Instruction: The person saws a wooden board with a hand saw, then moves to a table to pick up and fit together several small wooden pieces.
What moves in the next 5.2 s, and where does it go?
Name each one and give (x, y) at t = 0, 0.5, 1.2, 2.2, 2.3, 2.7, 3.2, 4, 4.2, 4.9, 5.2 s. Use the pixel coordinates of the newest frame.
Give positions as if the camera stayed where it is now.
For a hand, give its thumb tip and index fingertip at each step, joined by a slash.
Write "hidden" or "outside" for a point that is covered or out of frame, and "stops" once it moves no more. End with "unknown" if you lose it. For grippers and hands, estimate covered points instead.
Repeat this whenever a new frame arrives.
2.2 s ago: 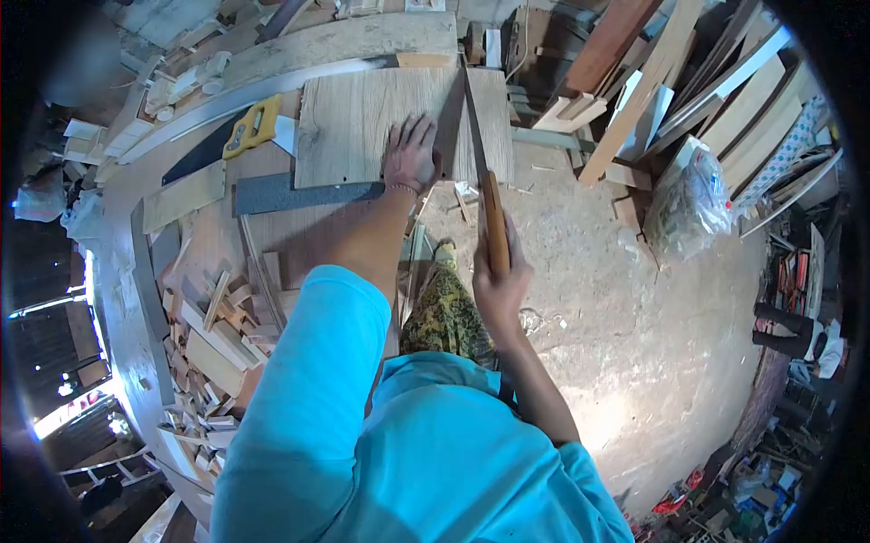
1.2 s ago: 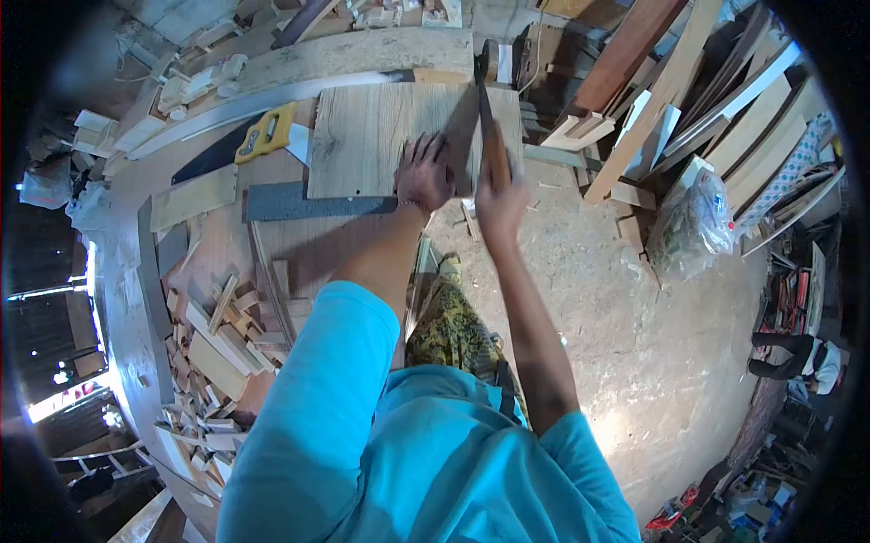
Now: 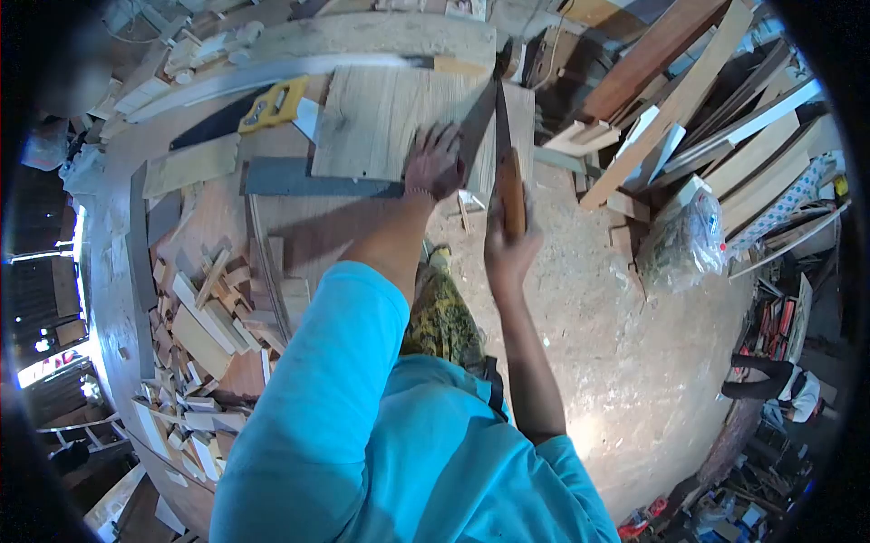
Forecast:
hand saw with wooden handle: (507, 152) (501, 114) (502, 146) (496, 114) (501, 126) (504, 125) (506, 170) (506, 159) (511, 160) (475, 146) (529, 160)
right hand: (499, 208)/(519, 184) (495, 150)/(504, 147) (494, 192)/(517, 176) (488, 137)/(499, 128) (499, 155)/(512, 145) (502, 151)/(508, 149) (505, 212)/(513, 195) (525, 181)/(526, 181) (541, 171)/(534, 176) (506, 151)/(499, 161) (552, 185)/(546, 185)

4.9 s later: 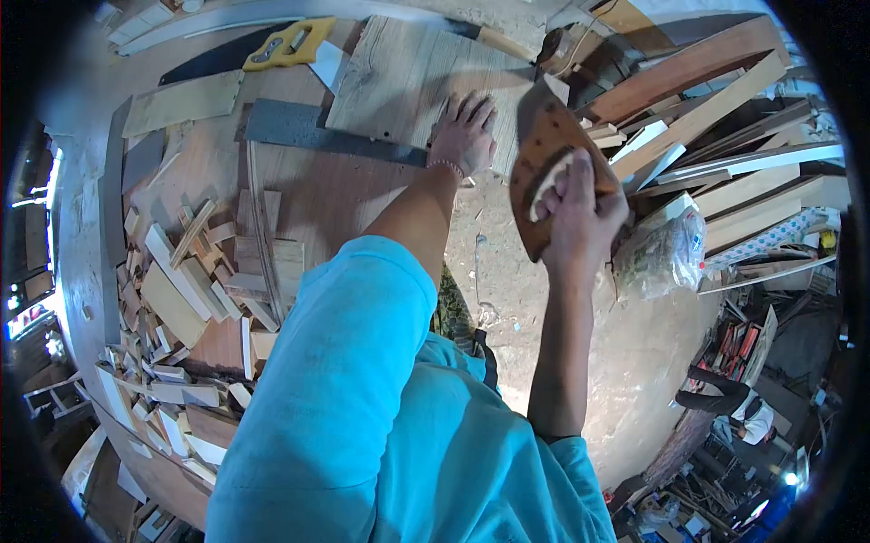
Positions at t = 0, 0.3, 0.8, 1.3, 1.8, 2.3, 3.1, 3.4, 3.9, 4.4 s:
hand saw with wooden handle: (551, 136) (590, 162) (582, 144) (577, 143) (563, 152) (573, 155) (583, 145) (587, 138) (580, 168) (578, 170)
wide wood-grain board: (440, 92) (450, 93) (464, 101) (471, 102) (482, 103) (476, 99) (474, 99) (469, 98) (465, 98) (461, 98)
left hand: (489, 140)/(492, 110) (492, 138)/(496, 110) (489, 141)/(499, 109) (490, 139)/(498, 111) (484, 117)/(485, 99) (475, 97)/(482, 77) (498, 124)/(500, 94) (497, 107)/(499, 79) (494, 102)/(496, 74) (496, 102)/(499, 71)
right hand: (583, 151)/(571, 157) (609, 192)/(599, 189) (570, 173)/(574, 169) (553, 192)/(577, 173) (516, 218)/(569, 187) (529, 227)/(580, 189) (563, 188)/(578, 173) (570, 185)/(590, 168) (568, 233)/(582, 212) (565, 238)/(583, 214)

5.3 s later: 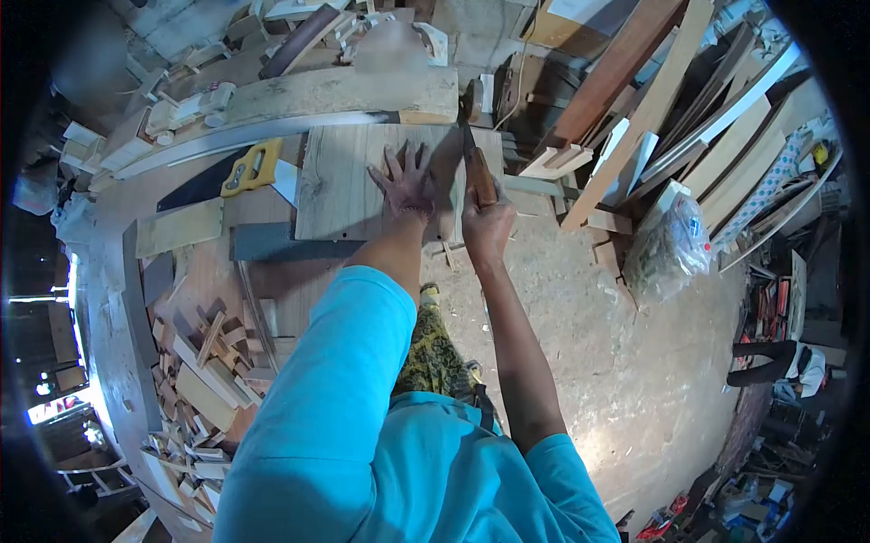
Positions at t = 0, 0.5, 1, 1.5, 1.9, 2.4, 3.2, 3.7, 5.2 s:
hand saw with wooden handle: (474, 156) (474, 176) (493, 228) (571, 341) (535, 346) (289, 271) (252, 198) (287, 202) (273, 264)
wide wood-grain board: (398, 182) (393, 191) (393, 223) (476, 342) (389, 357) (233, 313) (228, 261) (234, 240) (215, 262)
left hand: (432, 181)/(426, 149) (416, 198)/(392, 170) (416, 260)/(417, 266) (496, 347)/(490, 333) (451, 366)/(436, 349) (288, 318)/(290, 314) (300, 251)/(308, 250) (313, 323)/(321, 316) outside
right hand: (475, 189)/(481, 181) (466, 220)/(478, 200) (484, 254)/(486, 261) (567, 381)/(564, 356) (527, 416)/(526, 367) (257, 343)/(264, 289) (251, 269)/(246, 196) (284, 256)/(271, 189) outside

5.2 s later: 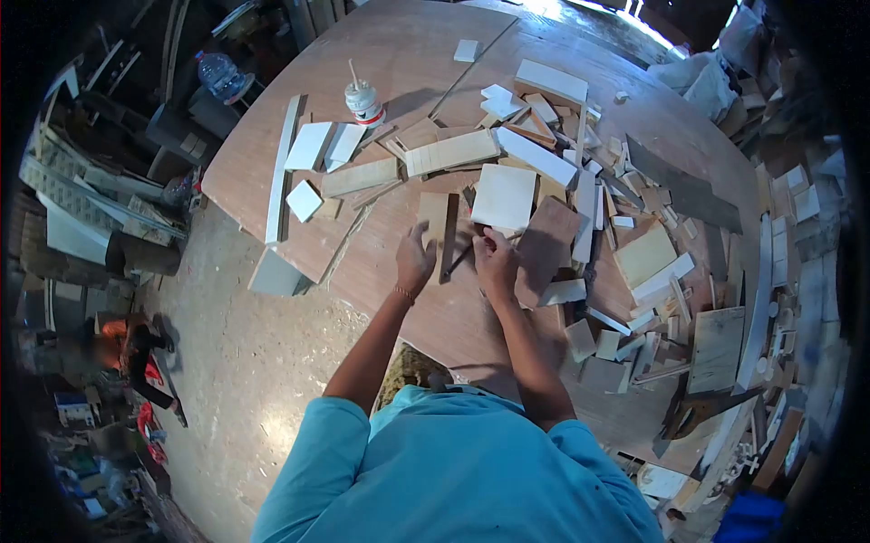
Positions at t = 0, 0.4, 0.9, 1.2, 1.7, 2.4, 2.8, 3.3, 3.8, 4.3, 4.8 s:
pale rectangular wooden plank: (453, 152) (461, 150) (414, 150) (396, 174) (385, 205) (399, 223) (414, 236) (413, 237) (423, 229) (439, 233) (447, 239)
left hand: (434, 240)/(425, 224) (450, 176)/(443, 134) (396, 135)/(424, 149) (375, 158)/(405, 169) (360, 193)/(394, 201) (366, 217)/(406, 223) (408, 242)/(392, 220) (402, 242)/(399, 235) (407, 256)/(405, 234) (410, 267)/(383, 215) (422, 274)/(395, 224)
right hand: (479, 237)/(488, 228) (475, 245)/(490, 232) (475, 247)/(487, 232) (484, 241)/(489, 237) (454, 227)/(468, 228) (409, 208)/(413, 217) (424, 215)/(426, 217) (428, 224)/(431, 225) (440, 221)/(444, 218) (461, 226)/(463, 222) (467, 233)/(471, 229)

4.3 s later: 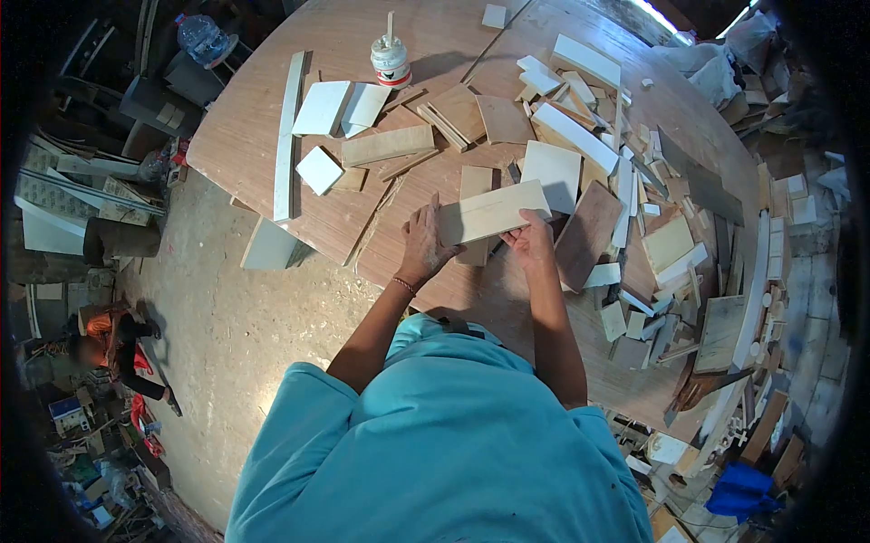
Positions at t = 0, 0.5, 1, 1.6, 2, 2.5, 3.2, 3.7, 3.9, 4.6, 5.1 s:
pale rectangular wooden plank: (489, 213) (496, 219) (529, 218) (506, 217) (472, 202) (464, 193) stops
tan plywood rectangle: (458, 113) (458, 113) (458, 113) (458, 113) (458, 113) (458, 113) (467, 113) (447, 108) (442, 120) (441, 136) (437, 113)
reddish-brown plywood square: (504, 119) (504, 119) (504, 119) (504, 119) (504, 119) (504, 118) (529, 110) stops
left hand: (463, 251)/(436, 193) (475, 259)/(446, 202) (499, 262)/(476, 203) (480, 262)/(453, 209) (450, 238)/(433, 186) (391, 184)/(387, 155) (435, 106)/(434, 93) (411, 110)/(411, 102) (403, 127)/(405, 118) (393, 143)/(394, 135) (404, 116)/(402, 108)
right hand: (522, 209)/(518, 203) (524, 215)/(523, 211) (550, 215)/(548, 214) (525, 215)/(528, 216) (539, 189)/(557, 193) (494, 142)/(508, 129) (481, 136)/(497, 140) (467, 130)/(472, 126) (468, 138)/(472, 135) (471, 148)/(472, 143) (530, 133)/(538, 141)

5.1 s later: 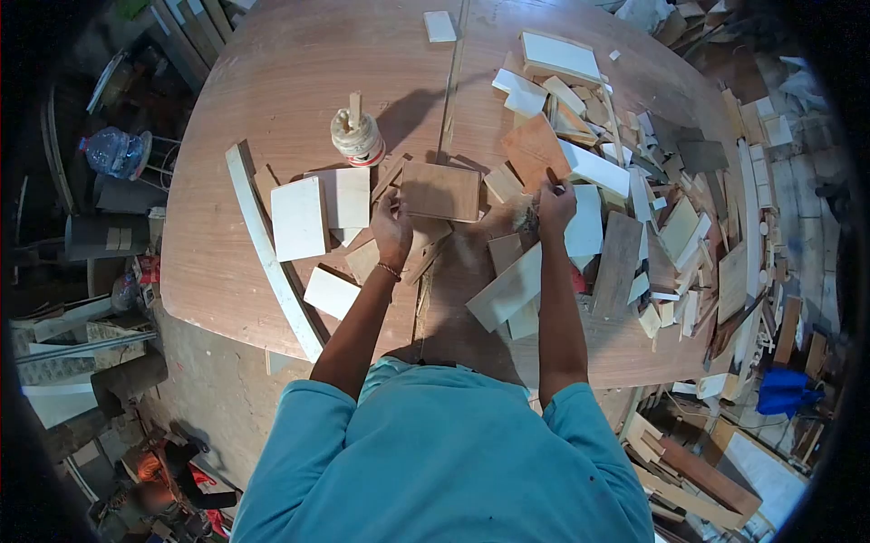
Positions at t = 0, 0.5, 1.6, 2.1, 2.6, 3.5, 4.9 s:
reddish-brown plywood square: (536, 152) (515, 170) (450, 285) (449, 238) (452, 256) (455, 247) (455, 247)
white square panel: (582, 220) (582, 220) (582, 220) (582, 220) (582, 220) (582, 220) (563, 202)
dark brown rectangular board: (617, 265) (617, 265) (617, 265) (617, 265) (617, 265) (617, 265) (652, 256)
left hand: (404, 205)/(395, 194) (457, 196)/(445, 190) (420, 301)/(417, 290) (386, 272)/(360, 241) (381, 297)/(345, 271) (580, 121)/(577, 92) (545, 193)/(538, 190)
right hand: (542, 179)/(550, 182) (534, 191)/(538, 193) (477, 267)/(479, 268) (460, 243)/(461, 237) (417, 251)/(426, 231) (500, 286)/(535, 263) (660, 259)/(665, 257)

